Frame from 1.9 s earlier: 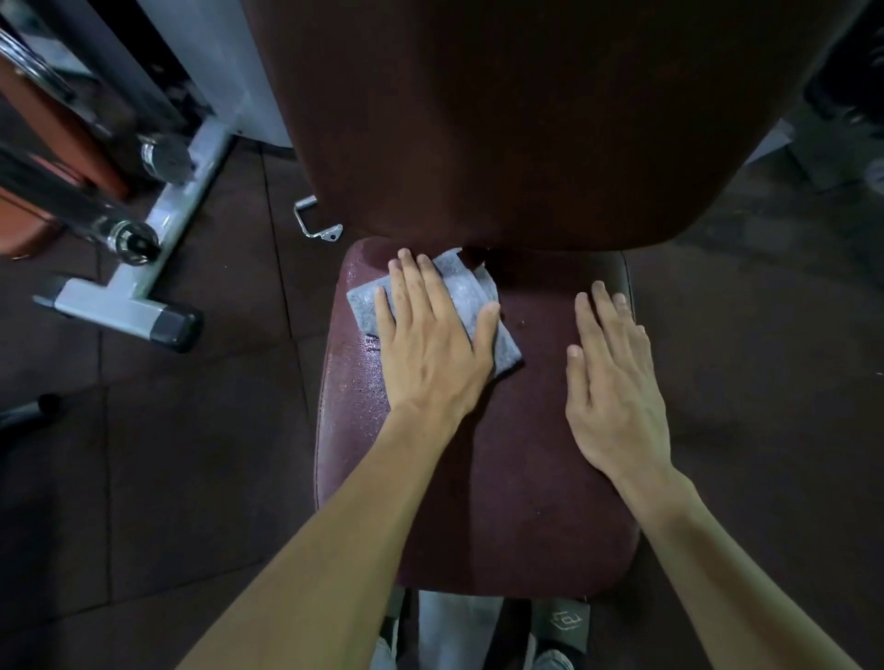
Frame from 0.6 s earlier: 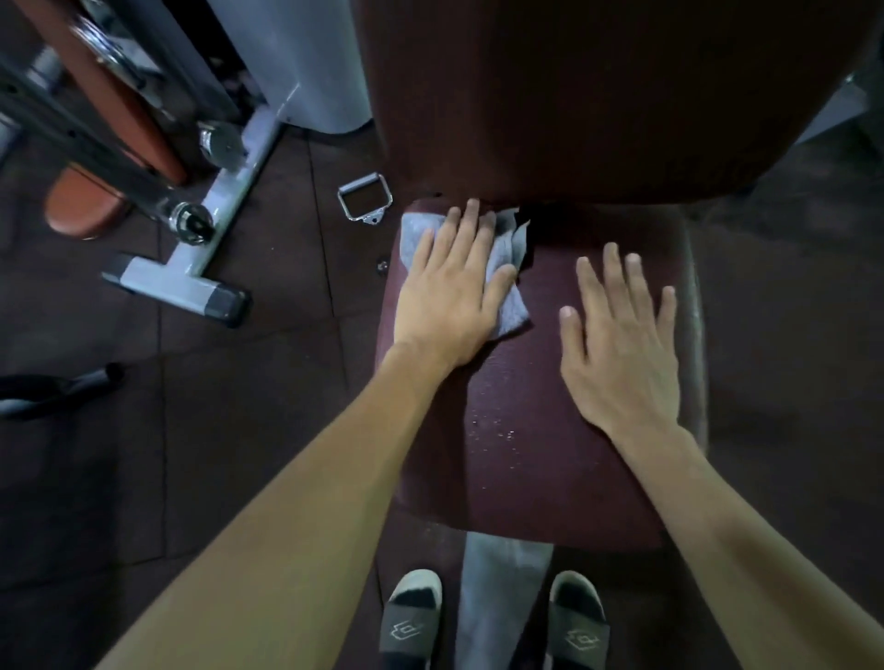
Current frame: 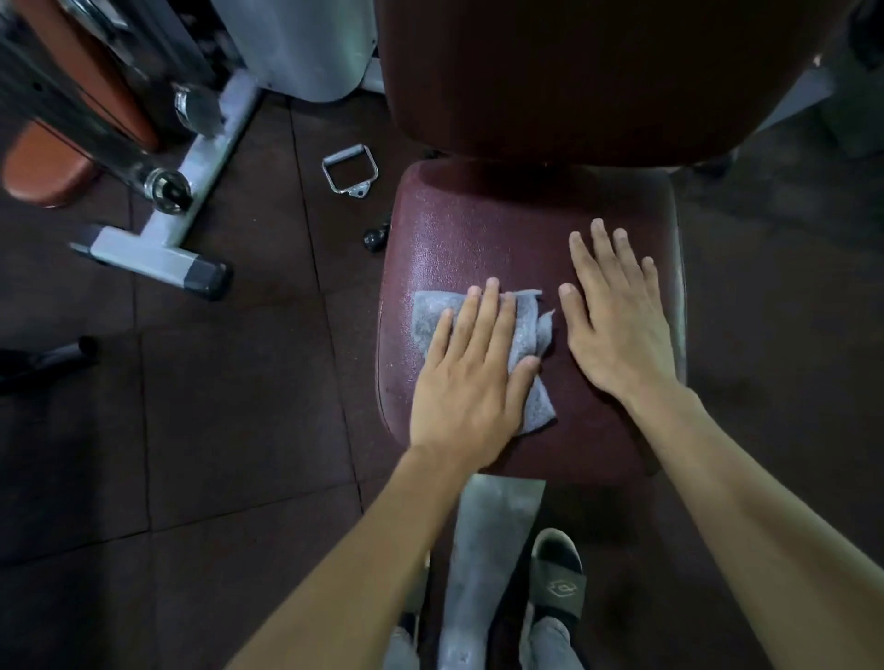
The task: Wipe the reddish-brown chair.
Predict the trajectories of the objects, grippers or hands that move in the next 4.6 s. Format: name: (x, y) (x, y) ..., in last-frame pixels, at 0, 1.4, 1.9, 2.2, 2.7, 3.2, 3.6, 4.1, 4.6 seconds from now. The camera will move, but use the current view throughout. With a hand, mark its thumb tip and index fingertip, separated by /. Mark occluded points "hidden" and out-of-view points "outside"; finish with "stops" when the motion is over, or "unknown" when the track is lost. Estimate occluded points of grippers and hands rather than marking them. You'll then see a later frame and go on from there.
small gray cleaning cloth: (486, 352) (603, 348) (635, 262) (613, 238) (595, 285) (551, 398) (603, 259) (570, 406) hidden
left hand: (526, 355)/(502, 298) (490, 291)/(461, 240) (498, 286)/(469, 231) (498, 288)/(468, 232) (496, 289)/(467, 235) (488, 290)/(469, 237) (484, 291)/(467, 236) (478, 322)/(469, 270) outside
right hand: (570, 285)/(582, 233) (549, 348)/(585, 289) (594, 249)/(626, 202) (592, 236)/(611, 189) (570, 298)/(580, 243) (517, 426)/(530, 365) (561, 266)/(589, 213) (548, 446)/(529, 390) unknown

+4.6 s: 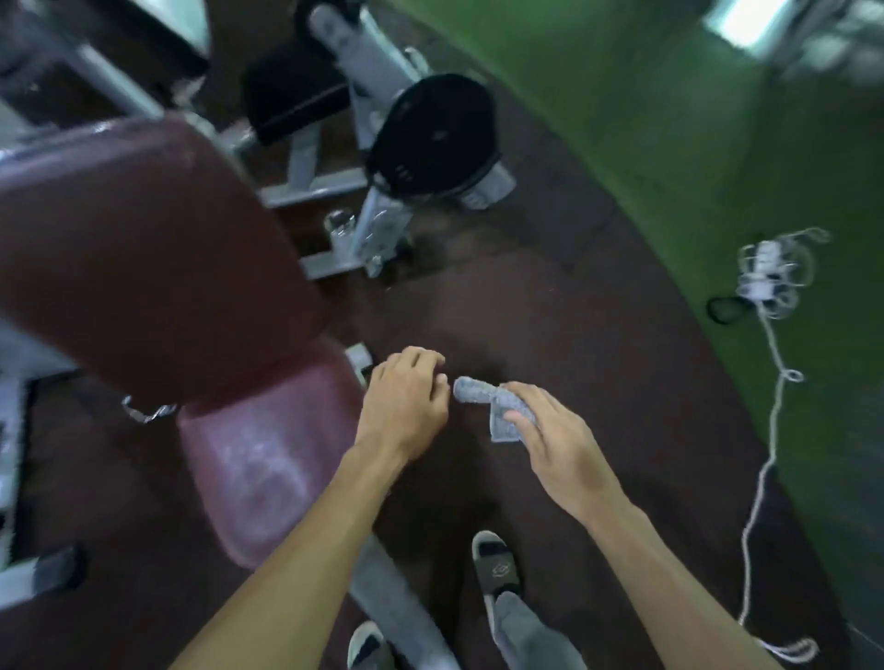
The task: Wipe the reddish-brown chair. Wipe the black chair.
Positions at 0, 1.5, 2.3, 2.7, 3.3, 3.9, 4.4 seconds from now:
small gray cleaning cloth: (497, 407) outside outside outside outside outside outside
left hand: (436, 379)/(437, 366) outside outside outside outside outside outside
right hand: (517, 410)/(503, 390) outside outside outside outside outside outside

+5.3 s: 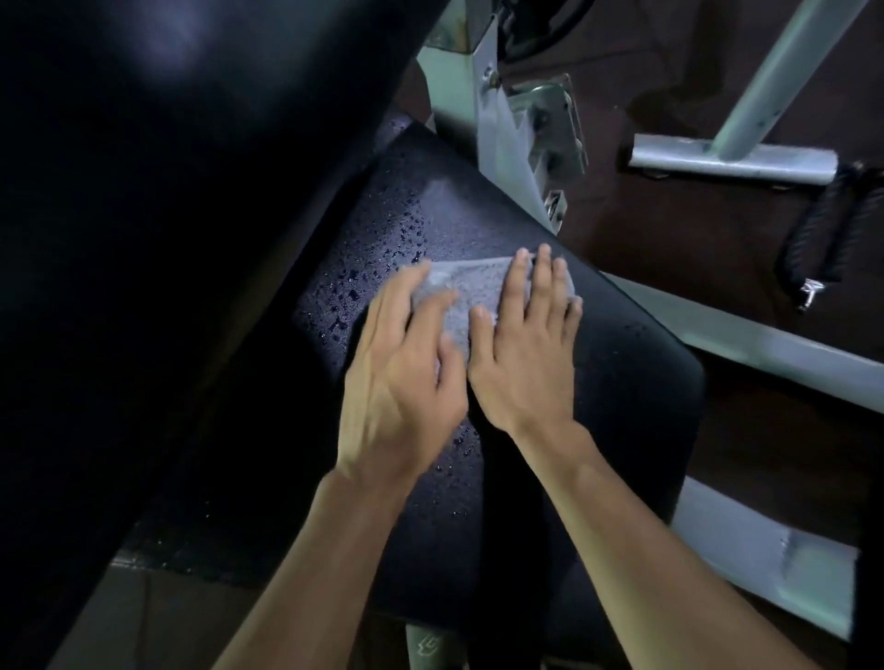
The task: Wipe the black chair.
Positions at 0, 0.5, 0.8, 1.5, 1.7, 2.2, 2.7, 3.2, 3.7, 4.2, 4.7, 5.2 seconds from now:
small gray cleaning cloth: (486, 301) (469, 270) (422, 215) (402, 217) (393, 268) (351, 307) (356, 279) (362, 312) (354, 228) (274, 375) (230, 474) (200, 467)
left hand: (436, 329)/(442, 297) (538, 273)/(537, 208) (477, 186)/(435, 127) (460, 191)/(405, 139) (447, 234)/(385, 182) (398, 263)/(326, 225) (400, 237)/(326, 198) (402, 267)/(326, 235) (390, 190)/(321, 155) (305, 320)/(209, 302) (238, 407)/(136, 408) (210, 405)/(120, 406)
right hand: (487, 305)/(530, 253) (579, 259)/(584, 222) (517, 246)/(524, 198) (513, 260)/(516, 206) (501, 262)/(504, 205) (480, 266)/(483, 203) (479, 265)/(484, 199) (479, 268)/(478, 199) (478, 268)/(474, 202) (390, 297)/(366, 231) (361, 343)/(323, 282) (359, 342)/(320, 282)

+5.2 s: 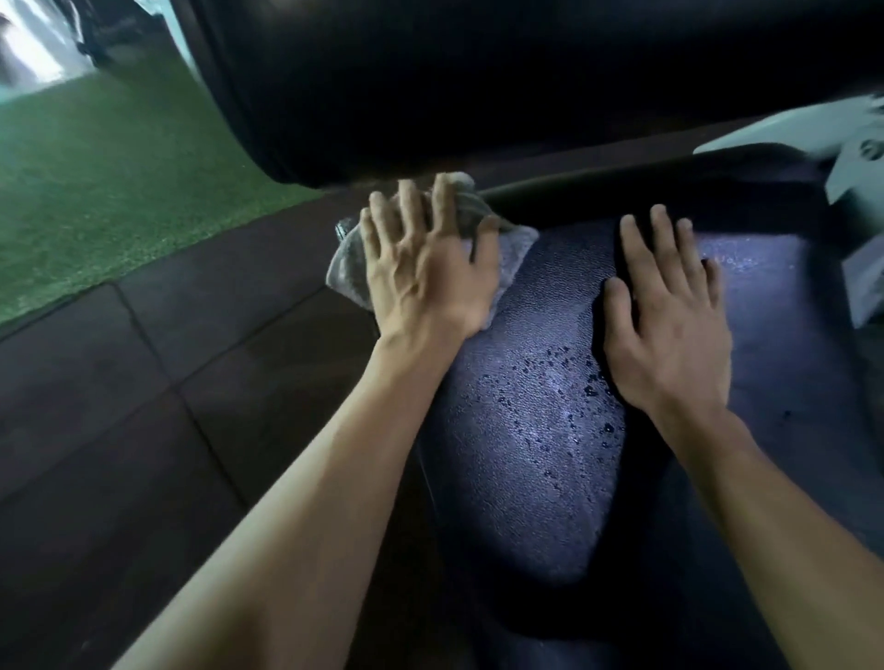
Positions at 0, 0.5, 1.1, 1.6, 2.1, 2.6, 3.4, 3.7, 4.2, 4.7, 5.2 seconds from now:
small gray cleaning cloth: (431, 254) (543, 413) (572, 349) (548, 354) (597, 492) (631, 597) (736, 553) (833, 511) (683, 452) (762, 425) (678, 556)
left hand: (488, 219)/(441, 173) (619, 428)/(611, 337) (647, 392)/(666, 308) (621, 385)/(655, 308) (669, 516)/(743, 476) (683, 361)/(733, 302) (697, 373)/(737, 313) (682, 319)/(716, 247) (648, 290)/(665, 216) (651, 290)/(667, 218) (573, 309)/(606, 246)
right hand: (621, 279)/(639, 216) (660, 288)/(659, 234) (743, 348)/(746, 316) (683, 559)/(750, 536) (691, 615)/(760, 611) (616, 544)/(697, 557) (701, 492)/(789, 493) (827, 448)/outside (643, 409)/(725, 401) (736, 361)/(814, 359) (671, 477)/(750, 498)

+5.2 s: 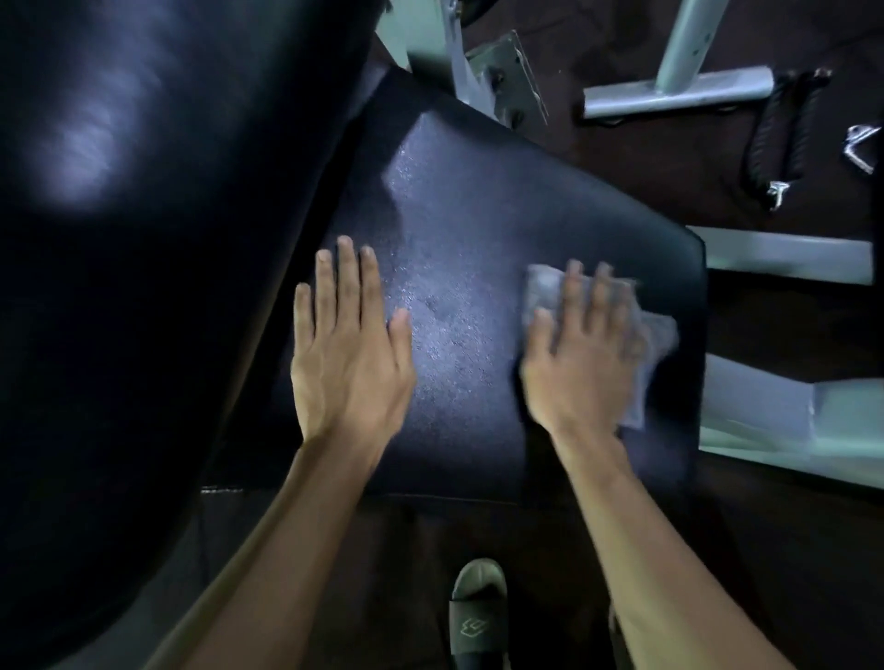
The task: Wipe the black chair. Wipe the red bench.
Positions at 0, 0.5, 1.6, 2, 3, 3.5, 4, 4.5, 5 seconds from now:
small gray cleaning cloth: (597, 338) (659, 415) (546, 417) hidden hidden hidden hidden hidden hidden
left hand: (393, 308)/(354, 250) (474, 332)/(437, 273) (446, 465)/(408, 388) unknown
right hand: (548, 312)/(580, 268) (624, 388)/(649, 341) (557, 439)/(540, 401) unknown

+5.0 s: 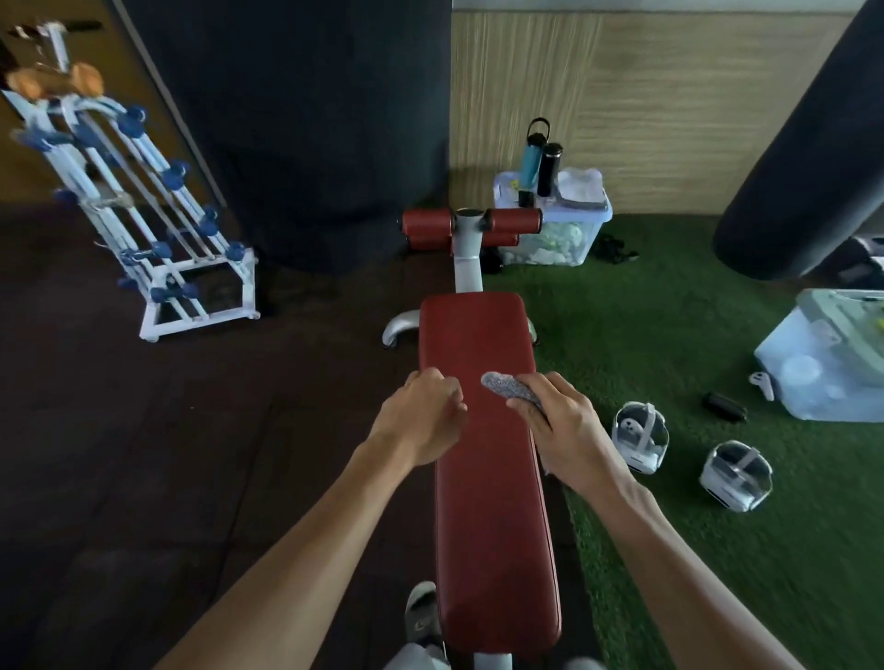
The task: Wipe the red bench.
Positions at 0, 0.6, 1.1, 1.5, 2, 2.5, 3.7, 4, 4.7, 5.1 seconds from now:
small gray cleaning cloth: (511, 387) (494, 261) (472, 311) (476, 325) (460, 323) (487, 305) (453, 315) (439, 334) (479, 357) (478, 327)
left hand: (460, 400)/(457, 410) (472, 273)/(471, 282) (449, 305)/(446, 301) (492, 316)/(480, 300) (464, 313)/(442, 305) (495, 295)/(483, 282) (463, 309)/(454, 295) (448, 328)/(433, 318) (492, 351)/(476, 337) (491, 323)/(478, 311)
right hand: (510, 398)/(510, 384) (495, 261)/(493, 262) (466, 311)/(472, 299) (497, 304)/(497, 296) (494, 311)/(495, 297) (511, 304)/(510, 294) (496, 318)/(496, 306) (494, 320)/(495, 306) (516, 329)/(511, 319) (514, 350)/(523, 335)

